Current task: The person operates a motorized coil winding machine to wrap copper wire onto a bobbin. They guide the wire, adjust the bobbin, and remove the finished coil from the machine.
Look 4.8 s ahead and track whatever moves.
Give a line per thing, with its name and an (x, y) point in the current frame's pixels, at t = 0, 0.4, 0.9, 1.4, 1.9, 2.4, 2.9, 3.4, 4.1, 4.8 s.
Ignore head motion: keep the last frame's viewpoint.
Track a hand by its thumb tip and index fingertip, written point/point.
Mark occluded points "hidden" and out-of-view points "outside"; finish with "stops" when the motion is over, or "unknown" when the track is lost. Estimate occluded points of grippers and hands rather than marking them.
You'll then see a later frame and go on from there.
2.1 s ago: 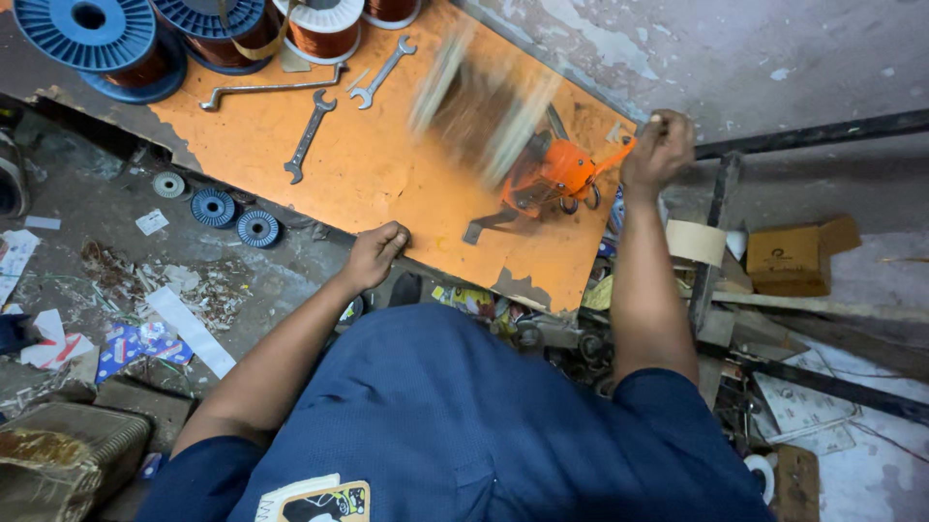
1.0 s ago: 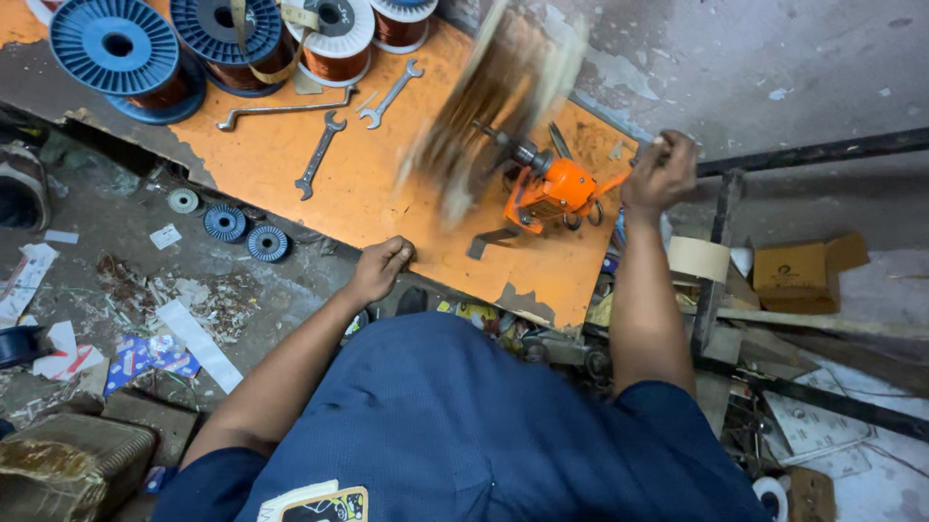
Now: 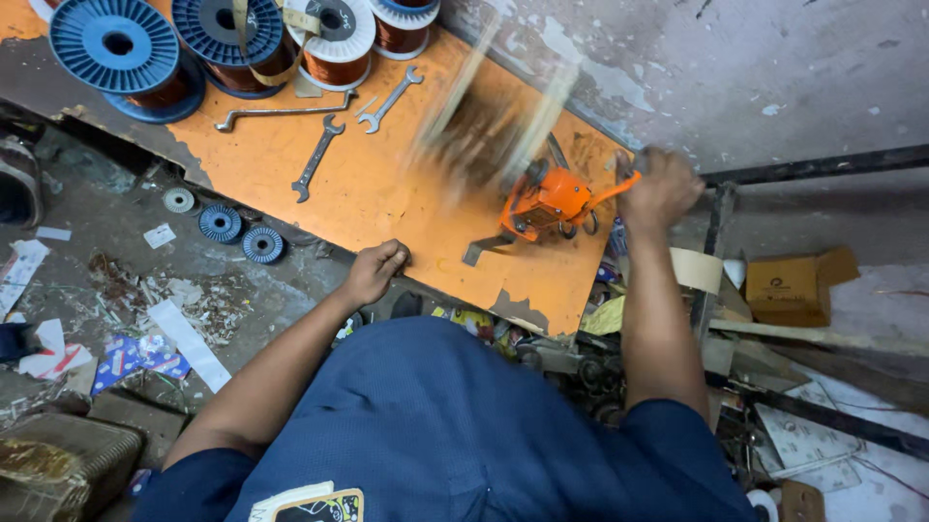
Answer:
coil former with copper wire: (486, 130) (488, 112) (469, 130) (474, 118) (478, 119) (469, 131) (476, 129) (469, 131) (469, 126) (471, 116)
orange winder crank handle: (617, 188) (553, 236) (621, 203) (555, 248) (614, 186) (565, 255) (595, 183) (590, 247) (558, 250) (553, 237)
right hand: (620, 157)/(647, 149) (538, 241)/(553, 239) (639, 177)/(652, 169) (532, 262)/(550, 254) (612, 165)/(636, 156) (556, 282)/(571, 250) (596, 173)/(602, 159) (600, 258)/(613, 241) (538, 284)/(556, 259) (539, 249)/(553, 241)

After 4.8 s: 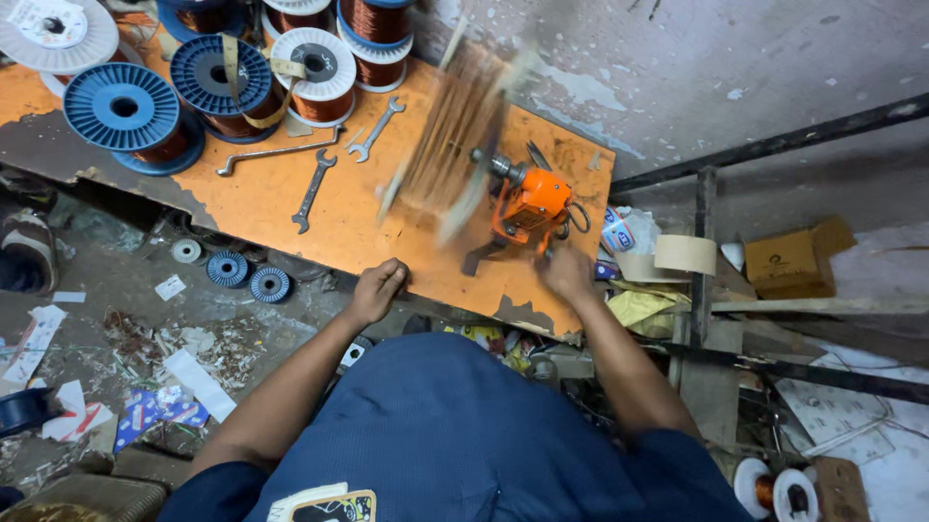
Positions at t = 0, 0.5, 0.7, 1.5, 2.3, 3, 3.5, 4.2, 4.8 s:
orange winder crank handle: (546, 241) (593, 179) (557, 219) (560, 213) (571, 183) (599, 188) (546, 238) (597, 184) (570, 202)
right hand: (534, 253)/(547, 245) (600, 169)/(603, 152) (540, 216)/(550, 204) (549, 207)/(557, 191) (561, 189)/(566, 170) (613, 176)/(620, 163) (536, 255)/(541, 246) (615, 175)/(616, 159) (559, 196)/(557, 173)

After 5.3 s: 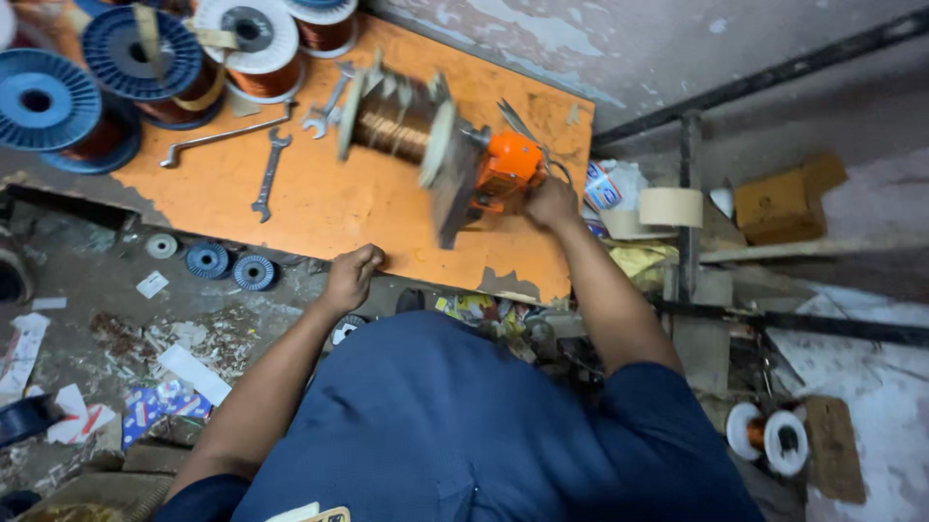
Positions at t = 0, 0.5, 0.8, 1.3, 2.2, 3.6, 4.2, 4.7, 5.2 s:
coil former with copper wire: (406, 128) (397, 121) (404, 109) (387, 112) (376, 117) (385, 87) (407, 106) (404, 103) (404, 83)
large metal scissors: (534, 145) (534, 145) (534, 145) (541, 137) (546, 150) (579, 171) (561, 154) stops
small cream tape roll: hidden hidden hidden hidden hidden hidden hidden (508, 177) (425, 72)
left hand: (382, 252)/(383, 256) (372, 274)/(373, 279) (365, 271)/(374, 297) (304, 267)/(298, 258) (384, 99)/(382, 90) (404, 439)/(432, 434) (406, 168)/(406, 129) (406, 169)/(406, 143) (415, 145)/(405, 142)
right hand: (518, 193)/(529, 189) (521, 189)/(531, 190) (518, 199)/(528, 192) (535, 178)/(532, 171) (537, 180)/(538, 185) (571, 199)/(593, 202) (641, 432)/(613, 438) (483, 206)/(479, 197) (438, 117)/(423, 99)

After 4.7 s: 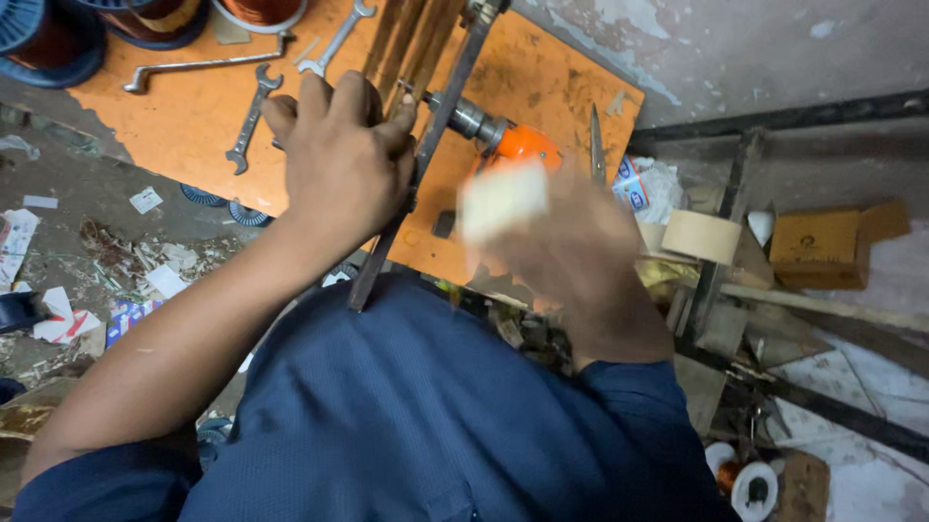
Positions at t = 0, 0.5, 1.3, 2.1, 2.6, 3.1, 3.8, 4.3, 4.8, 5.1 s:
coil former with copper wire: (406, 65) (414, 37) (417, 0) outside outside outside (423, 35) (420, 44) stops
small cream tape roll: (504, 200) (442, 26) hidden hidden hidden hidden (495, 17) (504, 12) (512, 1) outside
left hand: (400, 145)/(404, 114) (419, 116)/(408, 109) (444, 55)/(443, 51) (420, 45)/(409, 31) (447, 51)/(449, 39) (465, 45)/(452, 40) (446, 39)/(464, 15) (459, 84)/(459, 42) (452, 53)/(463, 25) (465, 96)/(463, 62)
right hand: (465, 231)/(463, 220) (452, 85)/(434, 62) (437, 13)/outside (465, 53)/(433, 38) (446, 29)/(414, 5) (451, 38)/(445, 5) (462, 56)/(469, 43) (469, 46)/(480, 37) (469, 57)/(480, 54) (473, 50)/(484, 47)

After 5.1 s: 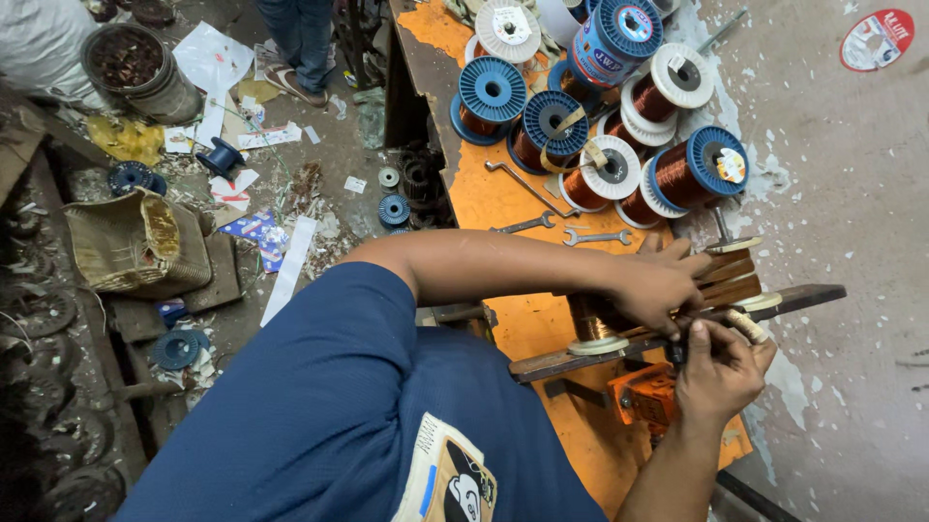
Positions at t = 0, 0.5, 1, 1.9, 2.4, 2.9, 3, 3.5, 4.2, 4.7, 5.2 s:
coil former with copper wire: (668, 296) (672, 296) (672, 297) (675, 296) (678, 295) (677, 302) (678, 304) (678, 301) (683, 302) (674, 320) (654, 324)
large metal scissors: (678, 460) (678, 460) (678, 460) (678, 460) (678, 460) (683, 475) (684, 475) (684, 474) (683, 490) (704, 477) (683, 432)
small cream tape roll: (748, 325) (745, 327) (740, 327) (745, 330) (798, 392) hidden hidden hidden hidden hidden hidden
left hand: (670, 338)/(681, 322) (684, 314)/(698, 312) (679, 327)/(689, 308) (681, 329)/(687, 310) (690, 309)/(707, 312) (692, 328)/(691, 317) (688, 328)/(685, 319) (698, 319)/(713, 321) (687, 323)/(685, 319) (679, 333)/(693, 318) (691, 331)/(697, 324)
right hand: (695, 322)/(702, 326) (695, 322)/(703, 327) (696, 325)/(702, 329) (701, 323)/(710, 327) (759, 394)/(769, 386) (647, 472)/(660, 484) (647, 469)/(664, 481) (655, 474)/(675, 484) (670, 480)/(664, 488) (666, 517)/outside (640, 468)/(687, 488)

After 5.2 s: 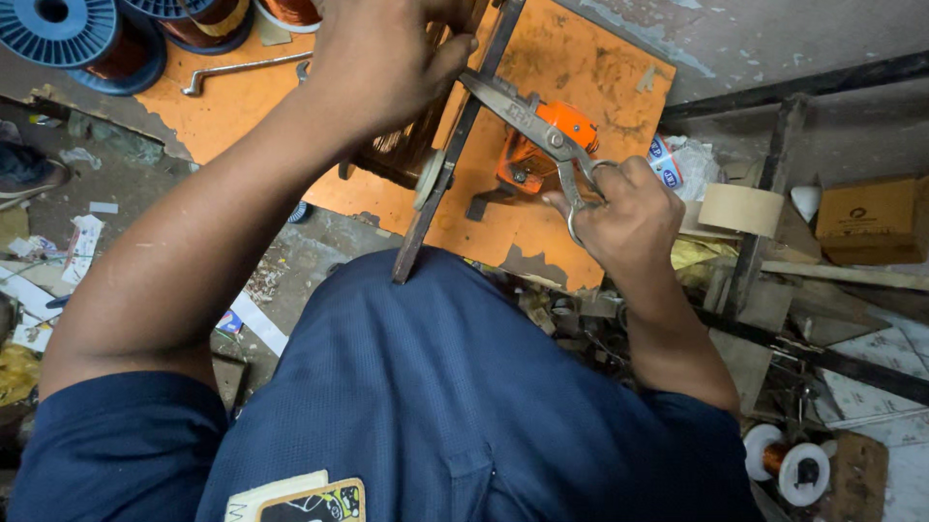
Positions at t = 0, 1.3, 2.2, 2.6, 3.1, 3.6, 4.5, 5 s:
large metal scissors: (555, 142) (590, 220) stops
small cream tape roll: hidden hidden (410, 222) (392, 256) hidden hidden hidden hidden
left hand: (461, 48)/(461, 31) (331, 135)/(335, 136) (357, 108)/(351, 98) (340, 270)/(346, 263) (384, 209)/(388, 207) (382, 236)/(384, 214) (390, 244)/(389, 229) (394, 232)/(388, 228)
right hand: (550, 207)/(593, 186) (467, 238)/(465, 214) (418, 201)/(411, 214) (378, 236)/(365, 239) (382, 237)/(374, 240) (397, 202)/(370, 193) (381, 217)/(366, 214) (394, 190)/(372, 188)

